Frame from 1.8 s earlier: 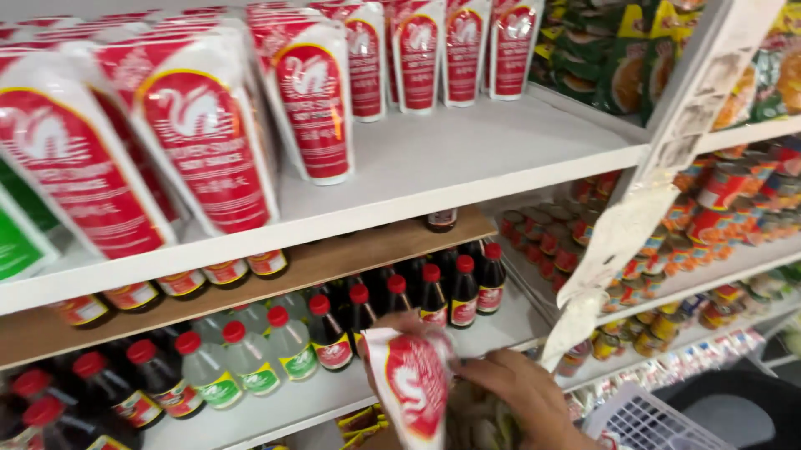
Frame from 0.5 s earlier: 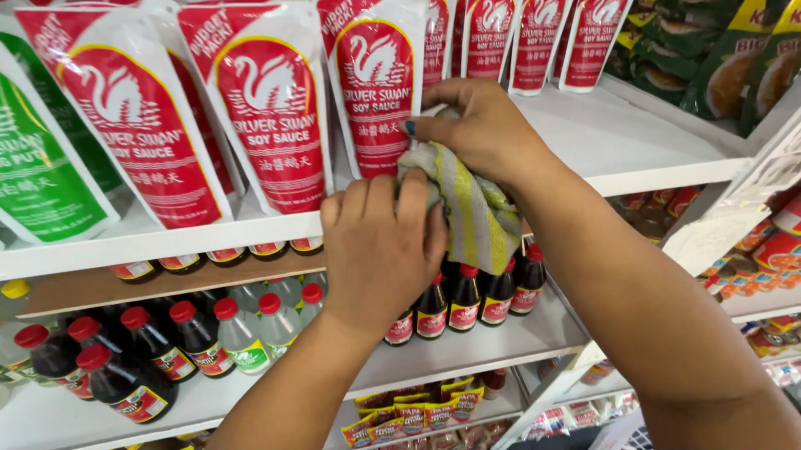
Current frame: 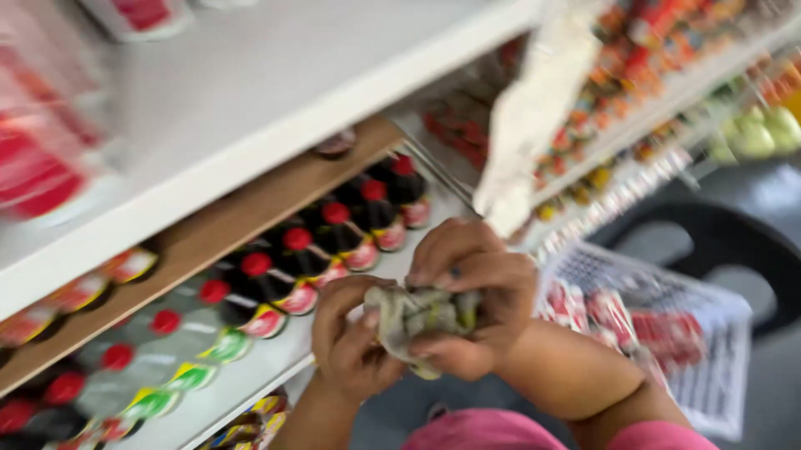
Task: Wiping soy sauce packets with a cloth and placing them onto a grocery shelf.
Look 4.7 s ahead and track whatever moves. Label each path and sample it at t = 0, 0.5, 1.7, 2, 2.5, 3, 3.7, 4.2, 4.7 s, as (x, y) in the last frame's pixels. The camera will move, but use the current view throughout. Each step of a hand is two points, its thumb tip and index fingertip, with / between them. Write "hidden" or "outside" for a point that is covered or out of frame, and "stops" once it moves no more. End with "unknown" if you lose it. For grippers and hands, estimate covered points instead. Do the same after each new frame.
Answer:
grey and yellow striped cloth: (423, 323) (597, 371) (602, 331) (581, 358) (522, 302) (415, 355) (412, 336) (445, 358) (435, 317)
red and white soy sauce pouch: hidden hidden (623, 311) (587, 299) (495, 317) (418, 323) (431, 361) (440, 389) (402, 352)
left hand: (414, 328)/(377, 313) (511, 354)/(513, 337) (569, 347)/(573, 322) (598, 320)/(599, 275) (465, 301)/(507, 302) (401, 316)/(444, 306) (411, 344)/(446, 322) (444, 370)/(447, 333) (375, 339)/(420, 312)
right hand: (416, 339)/(452, 282) (619, 373)/(624, 358) (619, 327)/(621, 322) (593, 349)/(581, 329) (521, 402)/(502, 331) (435, 425)/(406, 387) (414, 377)/(396, 324) (443, 298)/(430, 300) (448, 322)/(424, 273)

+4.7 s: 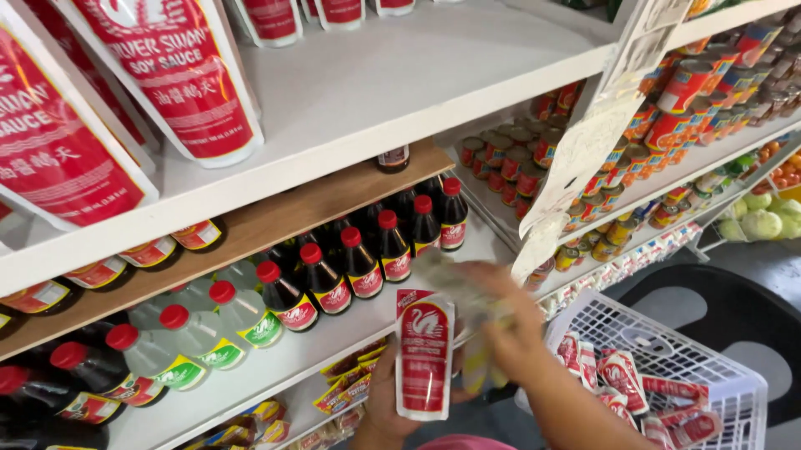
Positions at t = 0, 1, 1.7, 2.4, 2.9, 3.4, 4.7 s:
grey and yellow striped cloth: (469, 312) (420, 344) (538, 305) outside (322, 20) hidden (642, 429)
red and white soy sauce pouch: (424, 354) hidden (434, 309) outside outside (288, 6) hidden
left hand: (398, 341)/(441, 322) (406, 344)/(432, 329) (442, 363)/(384, 187) (355, 91)/(320, 77) (370, 96)/(316, 61) (458, 85)/outside (586, 413)/(591, 396)
right hand: (480, 319)/(463, 272) (408, 331)/(380, 283) (481, 251)/(464, 215) outside outside unknown

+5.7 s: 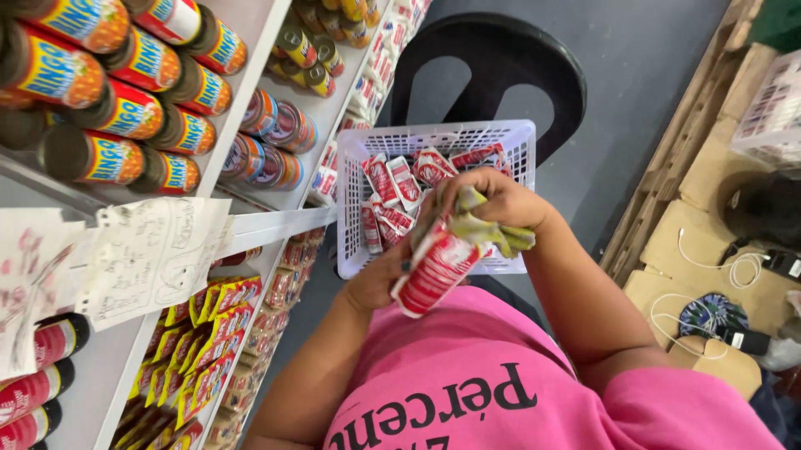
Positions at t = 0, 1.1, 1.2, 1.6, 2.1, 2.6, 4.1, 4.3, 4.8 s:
grey and yellow striped cloth: (486, 225) (395, 263) (403, 247) (403, 291) (383, 298) (389, 309) (390, 306) (393, 310) (390, 345)
red and white soy sauce pouch: (438, 265) (402, 217) (404, 239) (387, 225) (373, 222) (361, 215) (371, 229) (397, 232) (384, 261)
left hand: (410, 269)/(440, 232) (344, 239)/(387, 212) (361, 235)/(400, 203) (324, 246)/(365, 209) (315, 238)/(362, 212) (320, 231)/(364, 198) (317, 251)/(368, 216) (328, 246)/(388, 226) (319, 265)/(395, 227)
right hand: (466, 226)/(439, 219) (402, 279)/(380, 241) (409, 254)/(392, 210) (422, 322)/(388, 289) (402, 344)/(365, 306) (400, 356)/(373, 312) (393, 389)/(371, 330) (402, 389)/(352, 344) (424, 401)/(386, 368)

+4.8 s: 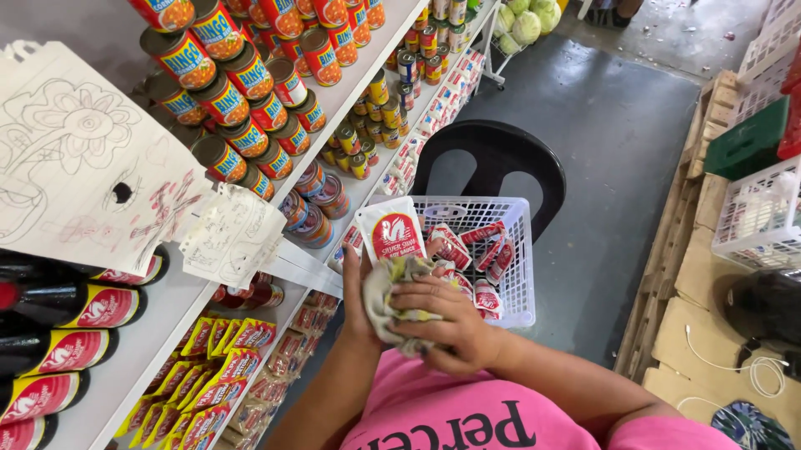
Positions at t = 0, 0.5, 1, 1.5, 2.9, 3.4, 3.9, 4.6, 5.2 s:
grey and yellow striped cloth: (398, 300) (409, 247) (426, 292) (446, 288) outside outside outside (465, 313) (464, 289)
red and white soy sauce pouch: (397, 252) (403, 282) (360, 257) (368, 252) hidden outside hidden hidden hidden
left hand: (351, 240)/(408, 227) (361, 252)/(403, 234) (330, 237)/(355, 209) (365, 246)/(379, 212) outside outside unknown
right hand: (421, 348)/(392, 322) (421, 301)/(394, 262) (431, 330)/(423, 311) (441, 319)/(426, 308) outside outside outside (466, 306)/(478, 276) (451, 314)/(446, 295)

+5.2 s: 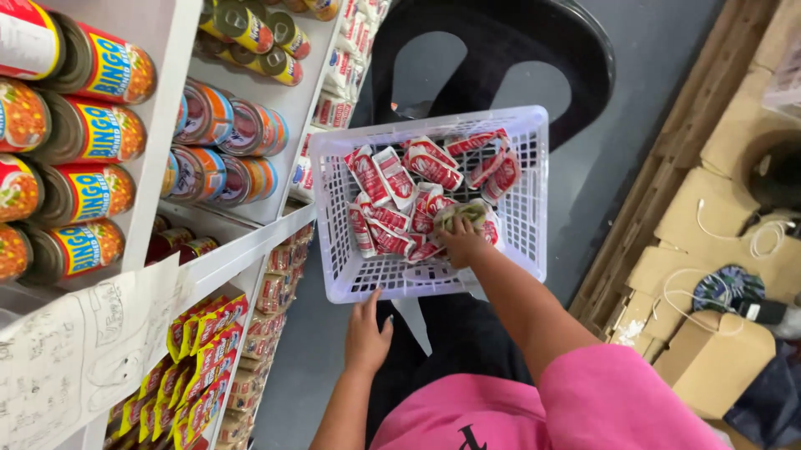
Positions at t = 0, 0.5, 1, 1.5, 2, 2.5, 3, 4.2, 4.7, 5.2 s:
grey and yellow striped cloth: (459, 220) (460, 222) (431, 241) (456, 359) (377, 355) (350, 355) (359, 350) (403, 375) outside outside
red and white soy sauce pouch: hidden hidden (421, 243) (381, 324) (367, 344) (340, 334) (330, 370) (366, 400) (316, 366) (297, 363)
left hand: (387, 321)/(377, 290) (395, 314)/(381, 285) (389, 307)/(392, 296) (304, 299)/(388, 266) (307, 327)/(357, 287) (286, 344)/(332, 289) (259, 371)/(309, 314) (338, 383)/(365, 355) (227, 399)/(281, 323) (233, 400)/(285, 331)
right hand: (447, 253)/(439, 230) (444, 244)/(445, 223) (433, 258)/(418, 231) (465, 433)/(429, 359) (395, 395)/(350, 358) (373, 370)/(334, 355) (383, 372)/(342, 347) (382, 366)/(379, 309) outside outside

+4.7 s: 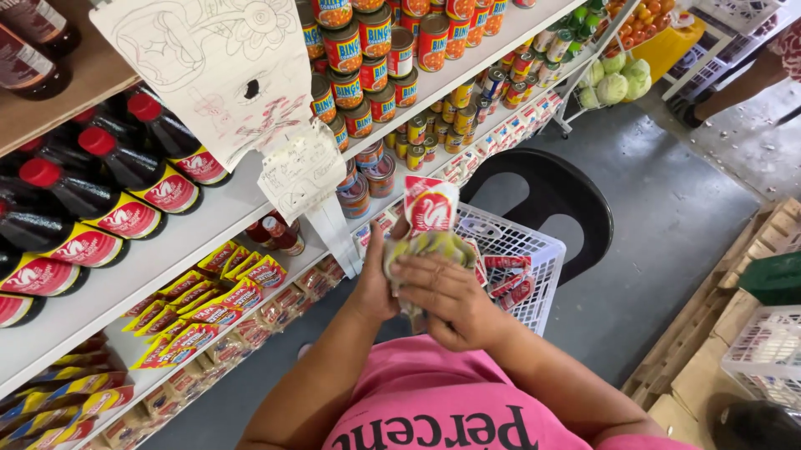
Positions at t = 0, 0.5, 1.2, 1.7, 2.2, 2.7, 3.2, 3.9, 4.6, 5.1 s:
grey and yellow striped cloth: (428, 260) (421, 259) (396, 262) (349, 282) (168, 348) outside outside outside (481, 300) (481, 274)
red and white soy sauce pouch: (429, 229) (416, 225) (377, 224) (293, 237) outside hidden hidden hidden hidden hidden
left hand: (370, 220)/(414, 208) (364, 229)/(409, 216) (336, 203)/(387, 194) (299, 235)/(319, 203) outside unknown
right hand: (427, 305)/(395, 286) (409, 311)/(379, 287) (390, 312)/(361, 298) (346, 316)/(312, 307) (129, 337)/(90, 296) unknown

